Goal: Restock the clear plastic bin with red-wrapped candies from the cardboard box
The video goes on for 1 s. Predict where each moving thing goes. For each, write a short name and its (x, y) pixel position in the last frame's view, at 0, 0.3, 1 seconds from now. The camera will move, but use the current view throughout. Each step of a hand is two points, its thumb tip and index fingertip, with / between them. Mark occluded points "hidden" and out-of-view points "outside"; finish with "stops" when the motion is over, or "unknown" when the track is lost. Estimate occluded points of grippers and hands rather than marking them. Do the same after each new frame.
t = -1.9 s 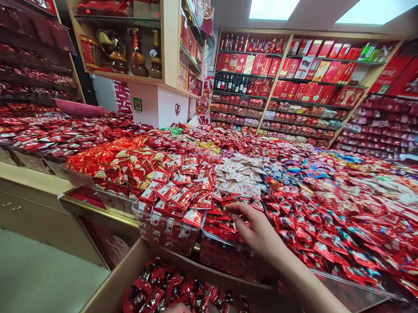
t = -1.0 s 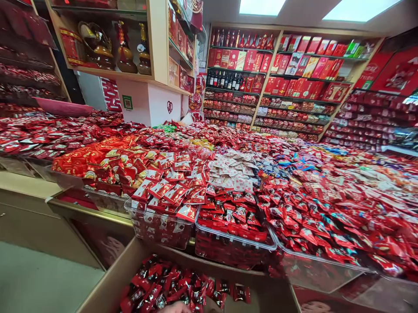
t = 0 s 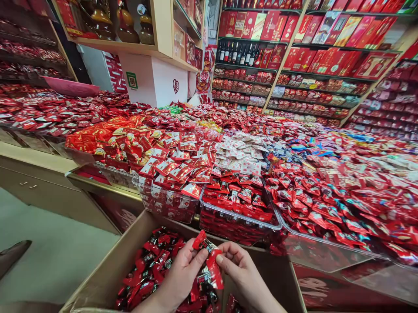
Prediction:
left hand: (208, 249)/(212, 237) (214, 260)/(216, 250) (212, 270)/(216, 271)
right hand: (217, 257)/(215, 255) (217, 256)/(219, 262) (225, 257)/(225, 252)

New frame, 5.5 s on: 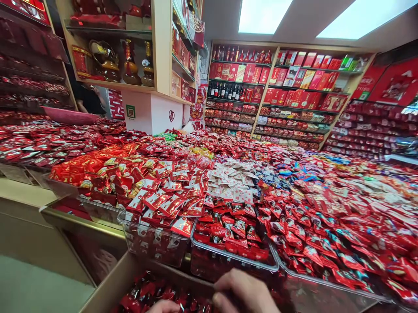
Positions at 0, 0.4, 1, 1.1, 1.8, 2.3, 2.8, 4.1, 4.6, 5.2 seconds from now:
red and black wrapped candy: hidden (212, 308) (213, 306) (213, 309) (218, 295) (247, 244) (229, 230) hidden hidden hidden
right hand: (215, 293)/(211, 288) outside/(213, 303) outside/(216, 303) outside/(216, 311) outside/(228, 297) (259, 253)/(255, 245) (238, 235)/(236, 241) unknown

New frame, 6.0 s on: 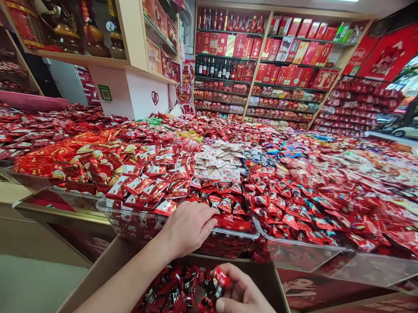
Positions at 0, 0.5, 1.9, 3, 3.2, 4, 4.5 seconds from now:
red and black wrapped candy: (215, 288) (227, 207) hidden hidden hidden hidden hidden
left hand: (216, 220)/(219, 213) (215, 220)/(219, 213) (224, 218)/(226, 216) (224, 216)/(218, 226) (223, 216)/(217, 225) (222, 216)/(216, 224) (223, 215)/(219, 223)
right hand: (222, 305)/(217, 276) (242, 215)/(230, 210) (232, 217)/(232, 220) unknown

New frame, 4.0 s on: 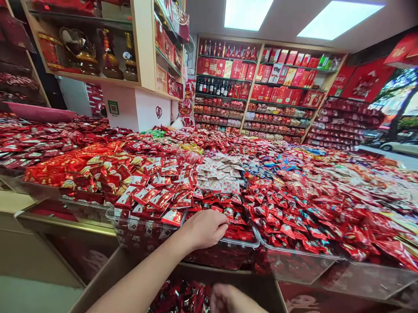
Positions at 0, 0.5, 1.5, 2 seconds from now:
right hand: outside (227, 259)/(234, 264) (248, 221)/(244, 227) (249, 227)/(245, 232)

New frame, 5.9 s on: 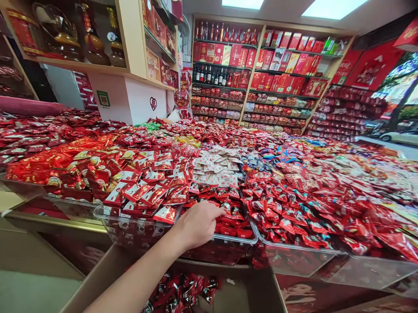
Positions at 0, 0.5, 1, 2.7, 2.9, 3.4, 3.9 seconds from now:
red and black wrapped candy: hidden hidden hidden (212, 195) (198, 193) (194, 200) hidden
left hand: (212, 218)/(228, 217) (215, 213)/(228, 210) (194, 220)/(207, 215) (191, 294)/(194, 301) (171, 251)/(176, 250) (161, 235)/(168, 237) (159, 233)/(165, 235)

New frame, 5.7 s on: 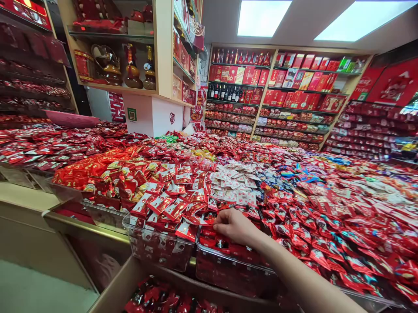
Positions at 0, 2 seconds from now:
left hand: (195, 279)/(200, 276) (194, 286)/(194, 267)
right hand: (217, 228)/(216, 231) outside/(198, 300)

